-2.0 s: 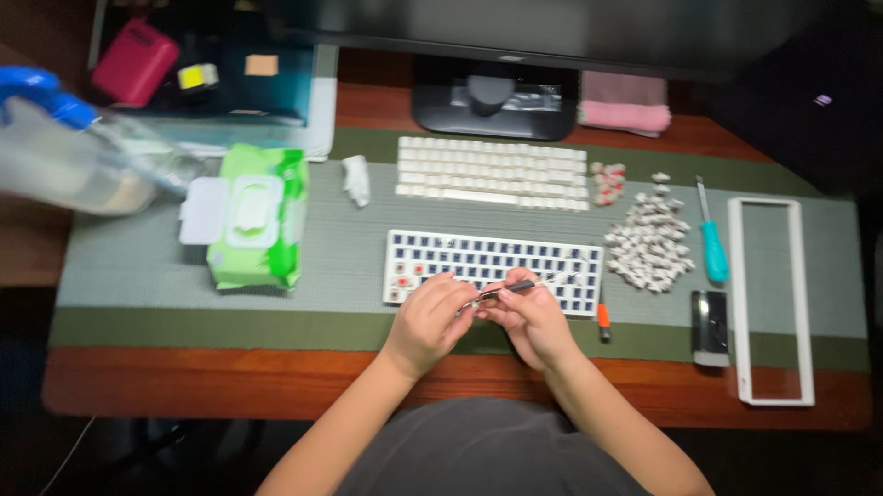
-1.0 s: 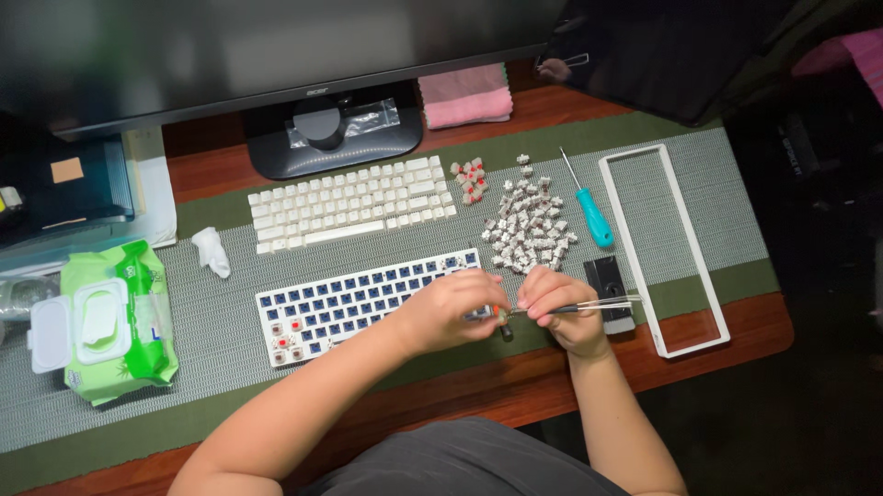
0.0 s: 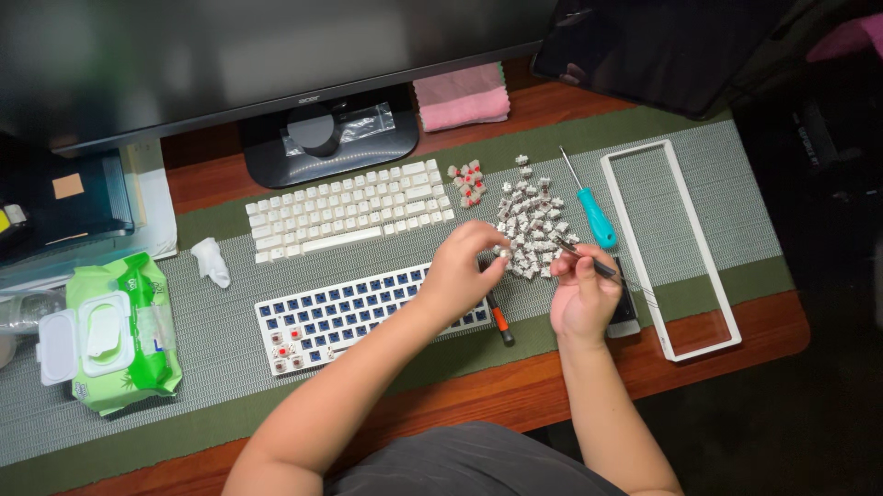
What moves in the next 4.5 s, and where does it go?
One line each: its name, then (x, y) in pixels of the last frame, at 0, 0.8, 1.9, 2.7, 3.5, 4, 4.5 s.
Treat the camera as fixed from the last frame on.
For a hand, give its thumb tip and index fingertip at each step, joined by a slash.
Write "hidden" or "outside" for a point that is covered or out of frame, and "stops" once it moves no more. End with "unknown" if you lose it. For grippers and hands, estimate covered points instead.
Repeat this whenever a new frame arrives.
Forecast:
black-handled switch and keycap puller: (597, 265) (512, 308) (331, 339) (315, 341) (324, 333) (330, 326) (381, 308)
switch with red stem: (295, 335) (295, 335) (295, 335) hidden (302, 340) (295, 340) (327, 361)
left hand: (502, 261)/(501, 250) (464, 311)/(462, 299) (336, 366)/(259, 318) (333, 365)/(257, 320) (336, 367)/(261, 318) (338, 365)/(266, 316) (333, 369)/(311, 349)
right hand: (589, 261)/(581, 250) (491, 315)/(493, 309) (319, 346)/(310, 332) (311, 347)/(308, 339) (316, 339)/(312, 335) (314, 334)/(317, 329) (370, 314)/(374, 308)

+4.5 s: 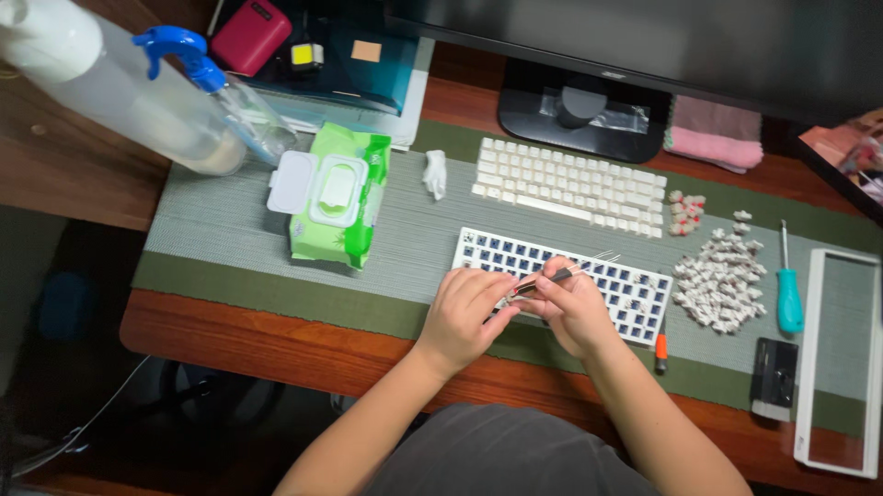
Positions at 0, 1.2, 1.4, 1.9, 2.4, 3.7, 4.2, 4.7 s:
black-handled switch and keycap puller: (555, 278) (723, 308) (744, 311) (740, 308) (626, 302) (482, 276) (478, 274) (475, 272)
left hand: (510, 311)/(510, 284) (637, 267)/(648, 252) (673, 257)/(680, 247) (670, 252)/(687, 238) (551, 302)/(557, 288) (473, 293)/(444, 239) stops
right hand: (542, 280)/(546, 276) (715, 304)/(701, 303) (737, 306)/(722, 305) (740, 304)/(721, 303) (603, 303)/(611, 295) (464, 275)/(472, 263) stops

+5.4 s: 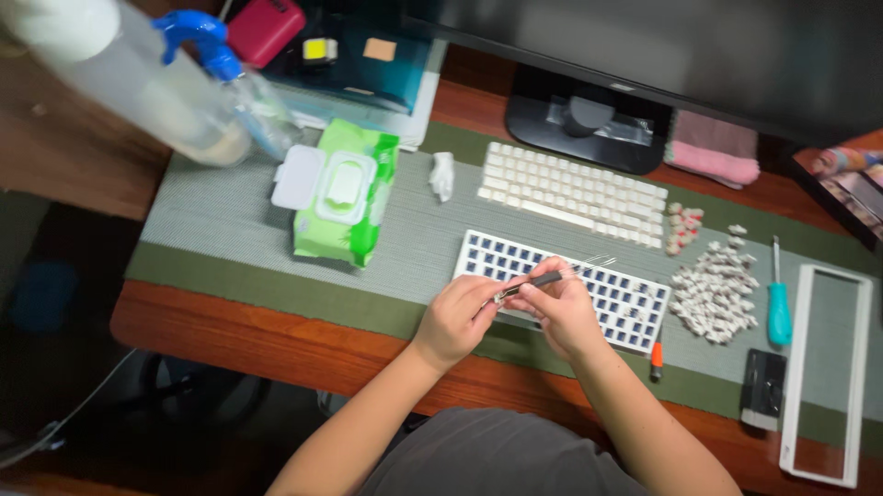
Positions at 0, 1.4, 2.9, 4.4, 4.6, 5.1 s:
black-handled switch and keycap puller: (542, 280) (721, 356) (713, 348) (509, 312) (504, 312) (496, 319)
white switch with brown stem: (498, 298) (667, 315) (688, 290) hidden hidden hidden
left hand: (495, 301)/(501, 284) (672, 329)/(677, 316) (680, 300)/(688, 286) (472, 315)/(449, 253) stops
right hand: (526, 287)/(536, 274) (707, 355)/(697, 340) (695, 348)/(692, 341) (491, 316)/(497, 308) (486, 314)/(493, 306) (476, 319)/(482, 309)

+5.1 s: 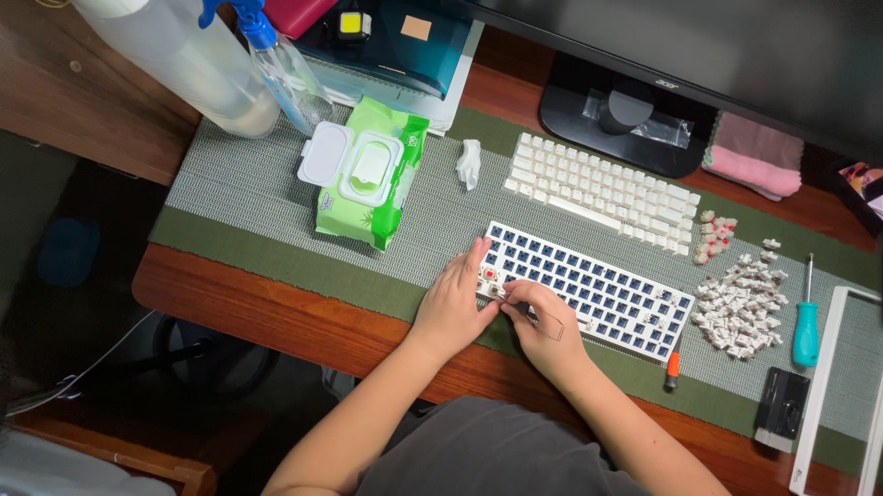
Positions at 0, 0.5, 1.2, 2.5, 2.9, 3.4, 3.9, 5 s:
black-handled switch and keycap puller: (526, 310) (515, 306) (515, 302) (700, 363) (749, 389) (789, 395) (812, 394) (533, 297)
white switch with brown stem: (501, 292) (501, 292) (501, 292) (664, 326) (729, 356) (793, 327) hidden hidden
left hand: (496, 304)/(477, 238) (498, 305)/(480, 237) (503, 302)/(484, 240) (670, 339)/(675, 321) (719, 357)/(753, 351) (768, 331)/(787, 317) (750, 323)/(791, 316) (505, 293)/(479, 226)
right hand: (505, 308)/(513, 298) (498, 306)/(502, 290) (504, 300)/(506, 291) (696, 366)/(688, 352) (741, 396)/(734, 379) (785, 403)/(778, 391) (812, 396)/(810, 381) (513, 296)/(517, 289)

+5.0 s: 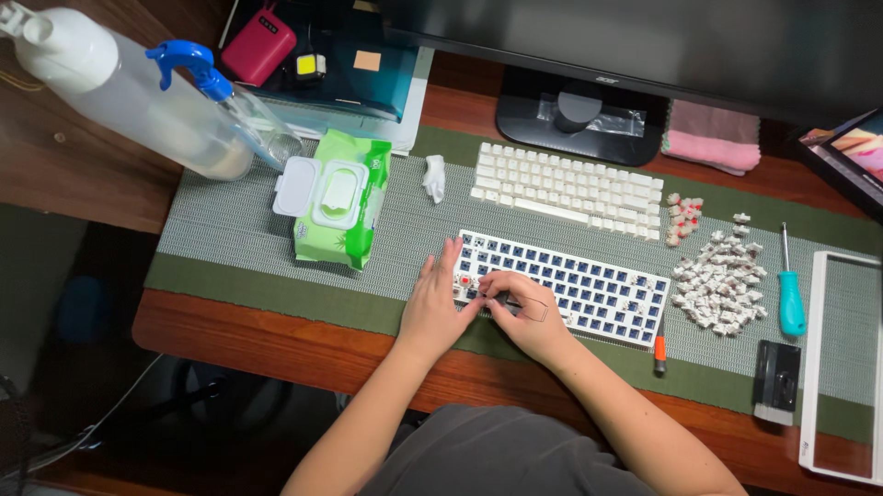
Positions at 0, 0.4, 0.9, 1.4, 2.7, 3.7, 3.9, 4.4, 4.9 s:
black-handled switch and keycap puller: (508, 300) (499, 301) (483, 290) (490, 292) (674, 329) (694, 318) (697, 313) (557, 306) (489, 310)
switch with red stem: (465, 281) (465, 281) (465, 281) (469, 285) (613, 296) (689, 223) hidden hidden hidden
left hand: (483, 300)/(447, 238) (481, 301)/(446, 240) (478, 301)/(452, 238) (482, 296)/(453, 238) (606, 310)/(612, 298) (678, 227)/(683, 220) (644, 239)/(648, 239) (442, 270)/(455, 244) (433, 283)/(443, 269)
right hand: (489, 302)/(491, 295) (478, 299)/(480, 292) (469, 288)/(471, 283) (474, 287)/(481, 279) (657, 330)/(652, 321) (688, 314)/(682, 307) (693, 311)/(686, 303) (543, 311)/(546, 304) (467, 309)/(470, 298)

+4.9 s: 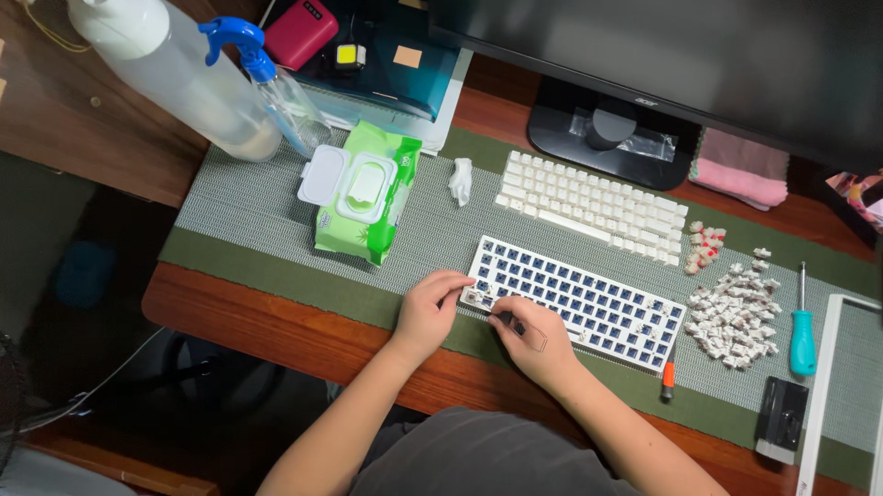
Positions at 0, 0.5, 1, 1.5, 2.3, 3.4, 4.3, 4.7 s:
black-handled switch and keycap puller: (513, 324) (507, 316) (489, 314) (488, 308) (500, 314) (722, 376) (781, 370) (720, 362)
white switch with brown stem: (470, 296) (470, 296) (470, 296) (470, 296) (471, 298) (667, 352) (719, 326) hidden
left hand: (457, 290)/(469, 277) (456, 295)/(467, 267) (457, 295)/(467, 270) (458, 295)/(468, 269) (462, 299)/(473, 271) (678, 365)/(679, 355) (730, 341)/(729, 328) (746, 300)/(761, 294)
right hand: (490, 321)/(495, 309) (489, 317)/(491, 307) (478, 318)/(478, 306) (476, 309)/(478, 295) (485, 311)/(496, 307) (700, 367)/(701, 366) (760, 362)/(749, 357) (701, 360)/(718, 348)

